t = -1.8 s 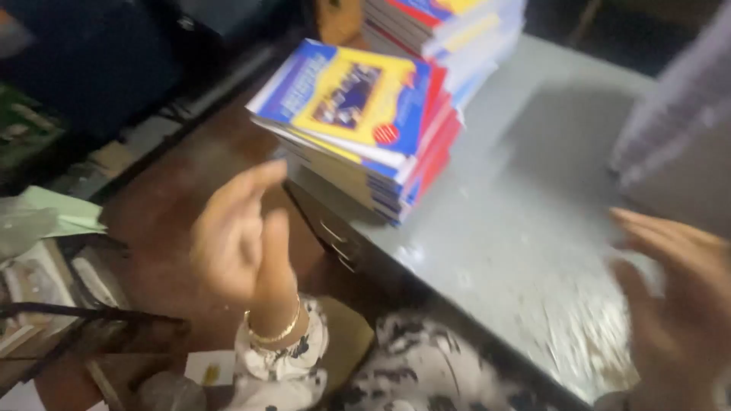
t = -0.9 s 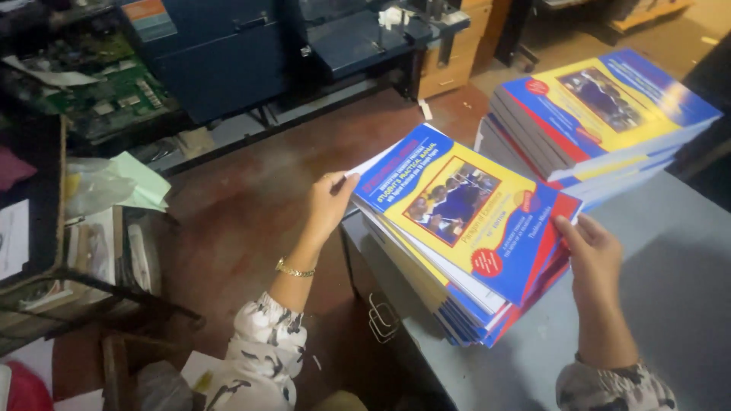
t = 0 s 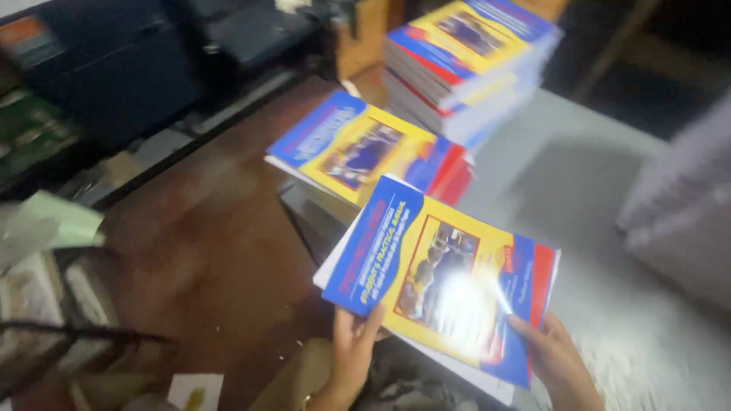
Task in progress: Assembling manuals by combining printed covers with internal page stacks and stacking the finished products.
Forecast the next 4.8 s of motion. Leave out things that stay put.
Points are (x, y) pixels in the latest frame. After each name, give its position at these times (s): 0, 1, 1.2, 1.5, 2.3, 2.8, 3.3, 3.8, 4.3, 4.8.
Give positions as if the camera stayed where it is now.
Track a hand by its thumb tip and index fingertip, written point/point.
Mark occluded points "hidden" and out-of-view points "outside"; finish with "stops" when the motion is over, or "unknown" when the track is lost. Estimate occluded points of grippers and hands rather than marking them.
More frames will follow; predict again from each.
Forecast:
blue and yellow front cover with white reverse: (440, 277) outside outside outside (619, 409) (628, 409) (608, 400) (611, 402) (637, 385) outside
stack of white printed inner pages: (440, 361) outside outside outside hidden hidden hidden hidden (657, 409) (657, 409)
left hand: (380, 309)/(361, 279) (559, 372)/(559, 337) (549, 363)/(547, 331) (538, 351)/(534, 341) (589, 306)/(594, 310) outside outside outside (523, 399)/outside outside
right hand: (511, 319)/(500, 308) outside outside outside outside outside outside outside outside (572, 320)/(585, 308)

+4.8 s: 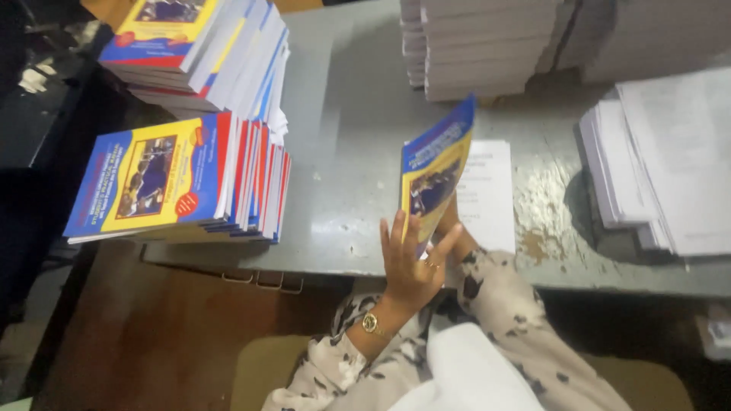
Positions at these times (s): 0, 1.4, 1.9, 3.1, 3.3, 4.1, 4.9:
blue and yellow front cover with white reverse: (434, 177) (361, 222) (358, 230) (332, 238) (332, 259) (339, 187) (340, 203)
stack of white printed inner pages: (480, 200) (480, 200) (480, 200) (480, 200) (480, 200) (467, 210) (473, 207)
left hand: (424, 241)/(463, 229) (316, 252)/(311, 259) (323, 270)/(317, 276) (296, 287)/(295, 289) (292, 298)/(288, 299) (308, 230)/(296, 214) (438, 247)/(412, 209)
right hand: (423, 179)/(427, 162) (408, 179)/(410, 159) (405, 178)/(412, 152) (401, 178)/(420, 148) (410, 172)/(430, 143) (450, 279)/(446, 246) (521, 283)/(511, 296)

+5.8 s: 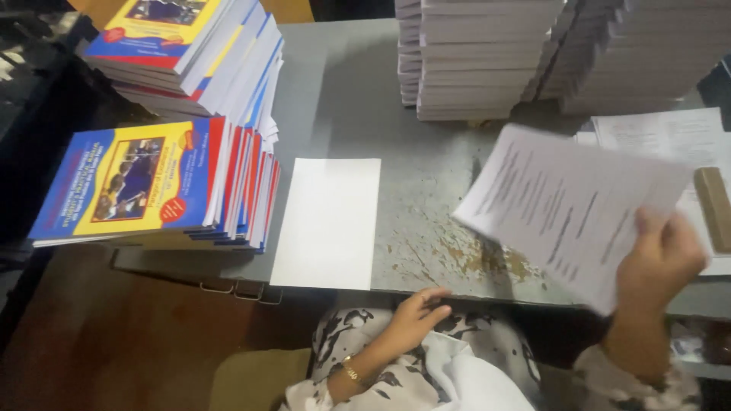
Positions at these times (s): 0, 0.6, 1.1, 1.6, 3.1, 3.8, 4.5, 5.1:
stack of white printed inner pages: (571, 211) (461, 280) (458, 293) (458, 293) (458, 293) (458, 293) (458, 217) (460, 211)
yellow back cover with blue border: hidden (456, 213) (454, 220) (457, 218) (355, 224) (344, 217) stops
left hand: (447, 308)/(450, 293) (378, 277)/(380, 268) (423, 184)/(413, 151) (421, 157)/(413, 143) (285, 286)/(318, 304) (317, 271)/(319, 280) (372, 269)/(379, 271) (379, 276)/(387, 274)
right hand: (647, 213)/(643, 238) (441, 279)/(429, 265) (436, 289)/(427, 273) (419, 303)/(426, 275) (339, 274)/(321, 253) (385, 271)/(372, 253) (445, 294)/(437, 263) (455, 276)/(440, 252)

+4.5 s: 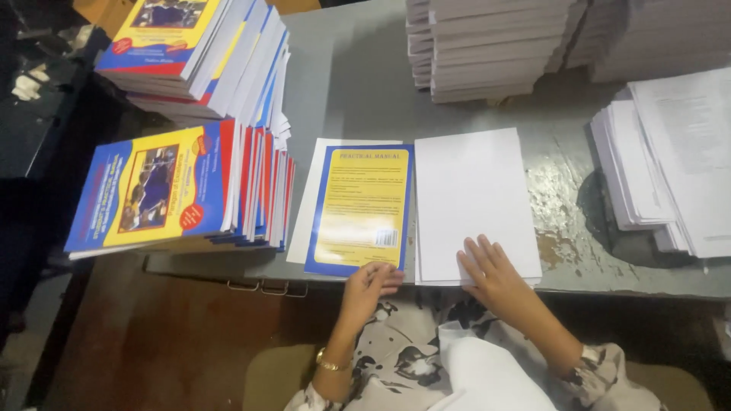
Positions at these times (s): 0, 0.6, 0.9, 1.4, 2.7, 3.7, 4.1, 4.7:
stack of white printed inner pages: (475, 207) (476, 201) (497, 246) (505, 302) (520, 235) (528, 233) (527, 227) (535, 233)
left hand: (387, 266)/(395, 267) (395, 272)/(404, 269) (390, 243)/(403, 240) (426, 289)/(421, 268) (425, 228)/(420, 220) (438, 236)/(427, 206) (426, 218)/(428, 209) (450, 233)/(422, 185)
right hand: (466, 287)/(456, 256) (475, 268)/(458, 244) (528, 258)/(518, 234) (592, 289)/(570, 288) (583, 241)/(592, 239) (601, 238)/(628, 204) (604, 229)/(619, 228) (588, 243)/(623, 201)

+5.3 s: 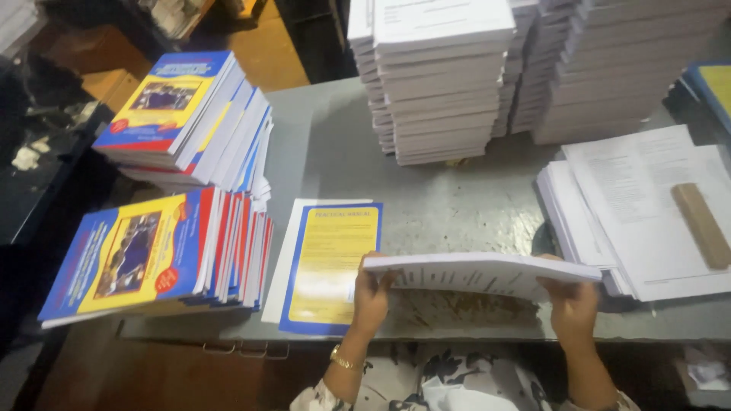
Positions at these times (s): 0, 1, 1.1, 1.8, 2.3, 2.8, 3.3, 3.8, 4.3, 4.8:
stack of white printed inner pages: (480, 274) (483, 270) (483, 264) (471, 292) (457, 301) (427, 153) outside outside outside outside
left hand: (395, 270)/(388, 260) (396, 283)/(398, 270) (395, 280)/(396, 270) (412, 325)/(409, 305) (401, 328)/(396, 309) (361, 261)/(363, 243) (369, 263)/(378, 257) stops
right hand: (545, 277)/(543, 261) (539, 279)/(546, 272) (542, 289)/(545, 271) (549, 334)/(537, 306) (493, 334)/(510, 313) (503, 205)/(544, 157) outside outside outside (514, 2)/outside

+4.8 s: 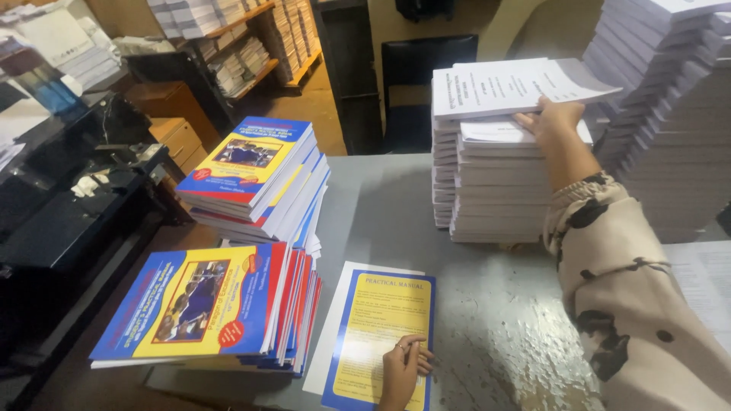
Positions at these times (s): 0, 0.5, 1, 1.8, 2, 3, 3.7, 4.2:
stack of white printed inner pages: (520, 88) (440, 124) (440, 124) (440, 124) (440, 124) hidden hidden hidden
blue and yellow manual with pages: (192, 301) (192, 301) (201, 307) (277, 367) (339, 369) (561, 403) (559, 400) (551, 372)
left hand: (417, 342)/(428, 337) (401, 352)/(409, 356) (265, 369)/(247, 342) outside outside (471, 397)/(458, 370) (451, 399)/(449, 373) (453, 360)/(435, 334)
right hand: (576, 118)/(546, 106) (469, 334)/(456, 316) outside/(417, 385) (387, 364)/(358, 367) (416, 401)/(406, 365) outside/(644, 380) outside/(608, 396) outside

